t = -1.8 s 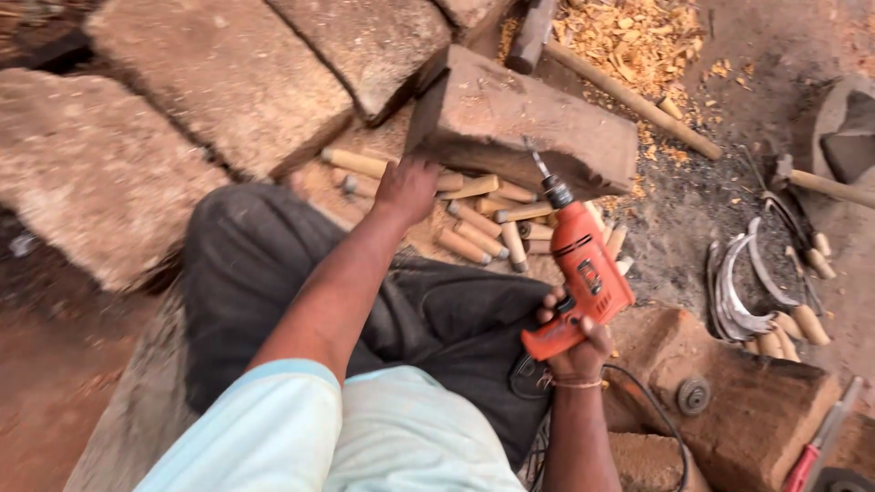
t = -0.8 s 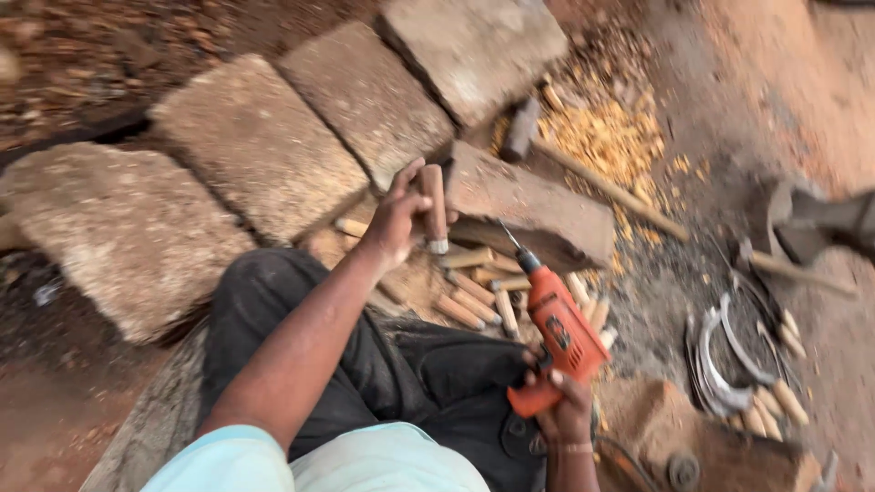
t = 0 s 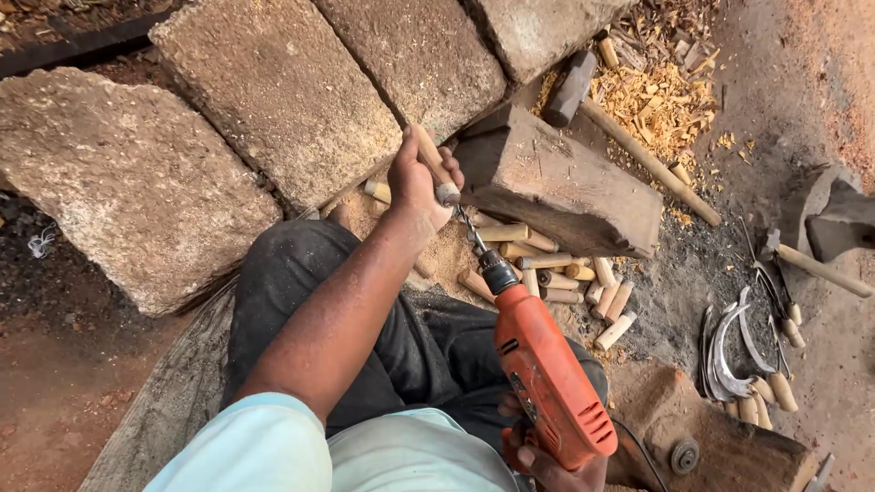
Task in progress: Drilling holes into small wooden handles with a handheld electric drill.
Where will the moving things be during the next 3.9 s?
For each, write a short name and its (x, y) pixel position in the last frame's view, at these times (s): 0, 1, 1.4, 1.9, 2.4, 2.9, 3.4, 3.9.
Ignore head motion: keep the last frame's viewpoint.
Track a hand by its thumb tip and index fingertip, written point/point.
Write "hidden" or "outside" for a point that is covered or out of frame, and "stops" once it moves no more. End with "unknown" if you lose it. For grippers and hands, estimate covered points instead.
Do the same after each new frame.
orange electric drill: (544, 366) (537, 361) (521, 362) (503, 366) (504, 367) (503, 365) (499, 371) (496, 378)
left hand: (406, 128)/(432, 134) (409, 135)/(438, 135) (411, 133)/(439, 141) (420, 132)/(445, 141) (416, 126)/(444, 134) (418, 123)/(443, 132) (422, 126)/(446, 138) (425, 129)/(450, 143)
right hand: (524, 449)/(540, 384) (517, 439)/(529, 387) (504, 437)/(515, 394) (491, 435)/(521, 379) (501, 445)/(540, 373) (496, 440)/(535, 366) (489, 435)/(530, 361) (496, 425)/(506, 370)

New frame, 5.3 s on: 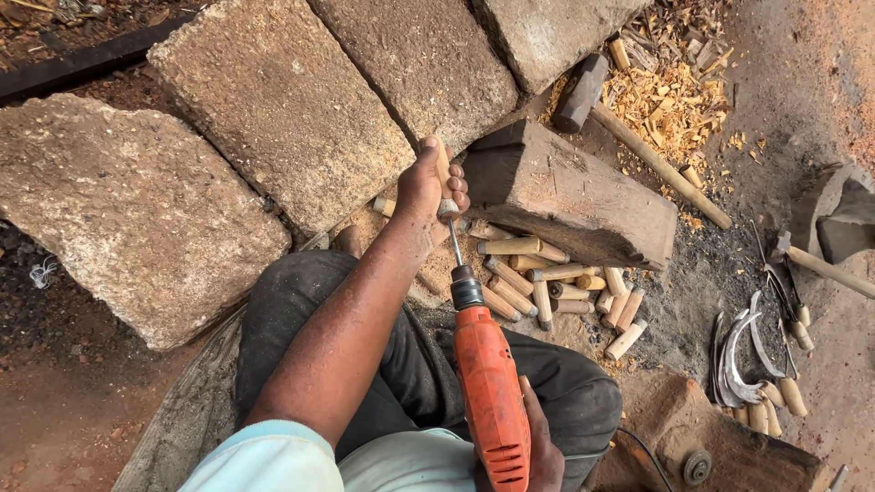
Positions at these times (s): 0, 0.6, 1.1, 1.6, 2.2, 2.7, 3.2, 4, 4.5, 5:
orange electric drill: (489, 390) (488, 391) (487, 391) (486, 388) (486, 388) (487, 383) (498, 378) (519, 374) (496, 354) (492, 354)
wooden handle with metal ferrule: (443, 175) (444, 179) (446, 181) (445, 179) (445, 179) (445, 178) (444, 185) (454, 208) (441, 199) (438, 191)
left hand: (429, 138)/(450, 153) (432, 139)/(452, 155) (434, 141)/(453, 157) (432, 141)/(453, 157) (433, 141)/(453, 157) (433, 140)/(453, 158) (434, 149)/(449, 165) (451, 178)/(458, 189) (440, 170)/(447, 183) (441, 162)/(444, 176)
right hand: (493, 421)/(520, 386) (490, 429)/(526, 386) (490, 430)/(528, 385) (490, 428)/(527, 383) (492, 425)/(525, 383) (487, 421)/(523, 379) (486, 420)/(516, 377) (501, 445)/(513, 412) (478, 417)/(517, 356) (480, 410)/(522, 344)

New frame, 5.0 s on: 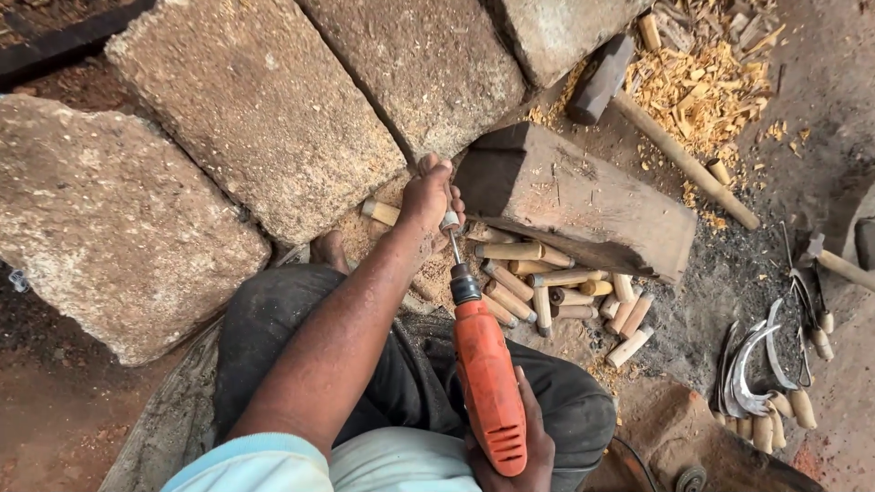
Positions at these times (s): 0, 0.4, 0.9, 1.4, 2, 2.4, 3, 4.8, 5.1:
orange electric drill: (488, 379) (485, 379) (482, 377) (482, 378) (483, 368) (490, 366) (487, 367) hidden (464, 372)
wooden handle with metal ferrule: (442, 193) (436, 187) (436, 185) (435, 186) (442, 188) (443, 187) (438, 192) (397, 169) (396, 192)
left hand: (447, 162)/(449, 176) (445, 158)/(446, 170) (444, 156)/(444, 165) (443, 159)/(443, 165) (447, 164)/(449, 171) (457, 167)/(455, 176) (451, 169)/(451, 181) (414, 147)/(410, 155) (409, 163)/(406, 172)
right hand: (472, 437)/(521, 372) (517, 401)/(511, 365) (491, 407)/(502, 367) (504, 408)/(512, 370) (467, 437)/(514, 366) (468, 433)/(511, 367) (470, 430)/(516, 363) unknown

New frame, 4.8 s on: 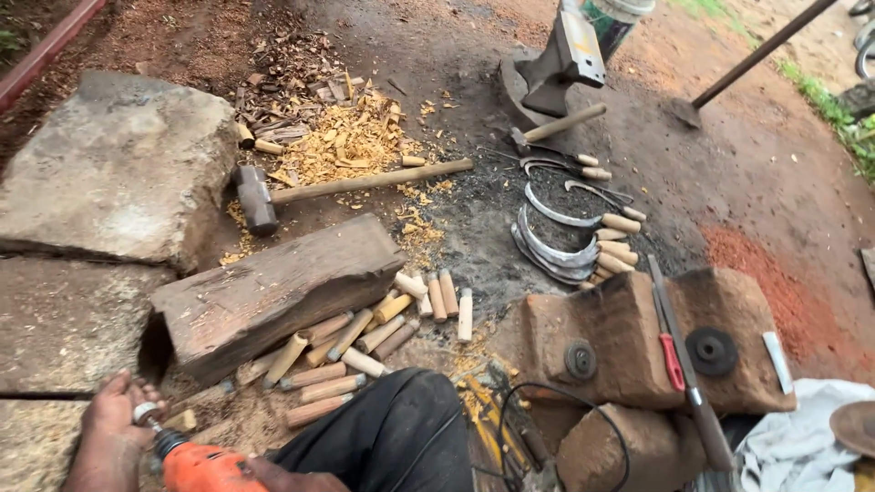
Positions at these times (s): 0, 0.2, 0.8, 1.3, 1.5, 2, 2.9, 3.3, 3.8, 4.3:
wooden handle with metal ferrule: (130, 395) (140, 413) (101, 435) (94, 434) (96, 437) (104, 429) (86, 430) stops
left hand: (126, 368)/(131, 375) (125, 385)/(132, 392) (84, 410)/(100, 415) (78, 413)/(102, 410) (73, 416)/(101, 414) (80, 408)/(102, 408) (79, 407)/(88, 409) (88, 408)/(94, 410) (78, 410)/(84, 414) (81, 409)/(89, 412)

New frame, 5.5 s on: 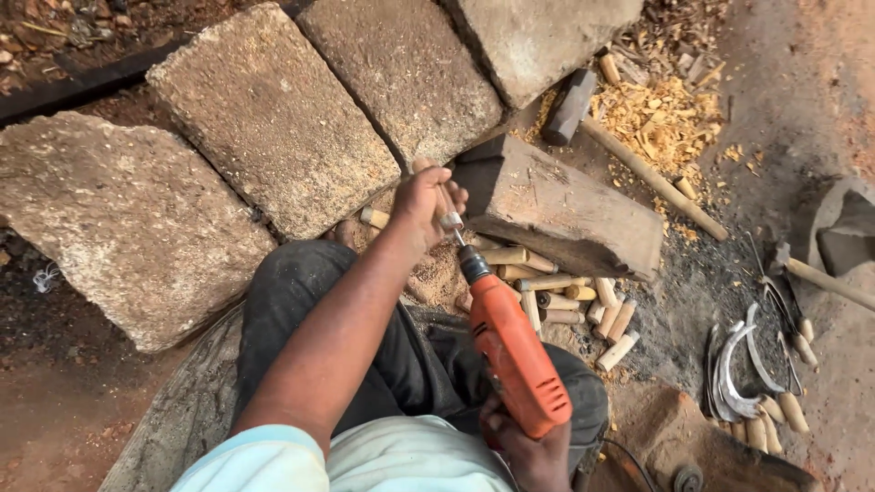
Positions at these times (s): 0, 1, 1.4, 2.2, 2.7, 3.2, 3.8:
orange electric drill: (515, 348) hidden hidden hidden hidden hidden (526, 320)
wooden handle with metal ferrule: (439, 195) (452, 185) stops
left hand: (446, 172)/(444, 175) (466, 162)/(462, 171) stops

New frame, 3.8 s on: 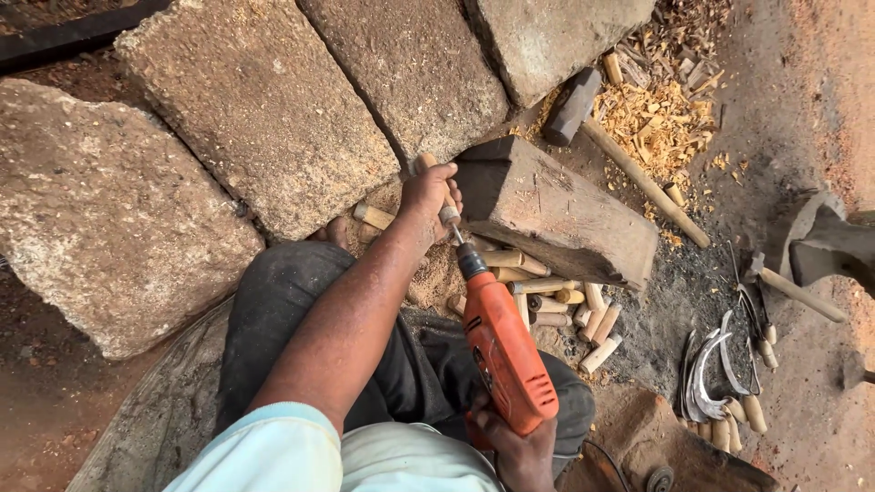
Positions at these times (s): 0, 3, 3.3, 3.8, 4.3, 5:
orange electric drill: (509, 346) hidden (498, 323) (506, 351) (508, 347) (512, 328)
wooden handle with metal ferrule: (439, 189) (445, 187) (443, 189) (448, 190) (458, 185) (456, 159)
left hand: (454, 167)/(451, 174) (464, 169)/(457, 172) (461, 169)/(455, 175) (462, 164)/(458, 170) (471, 146)/(453, 153) (470, 130)/(458, 133)

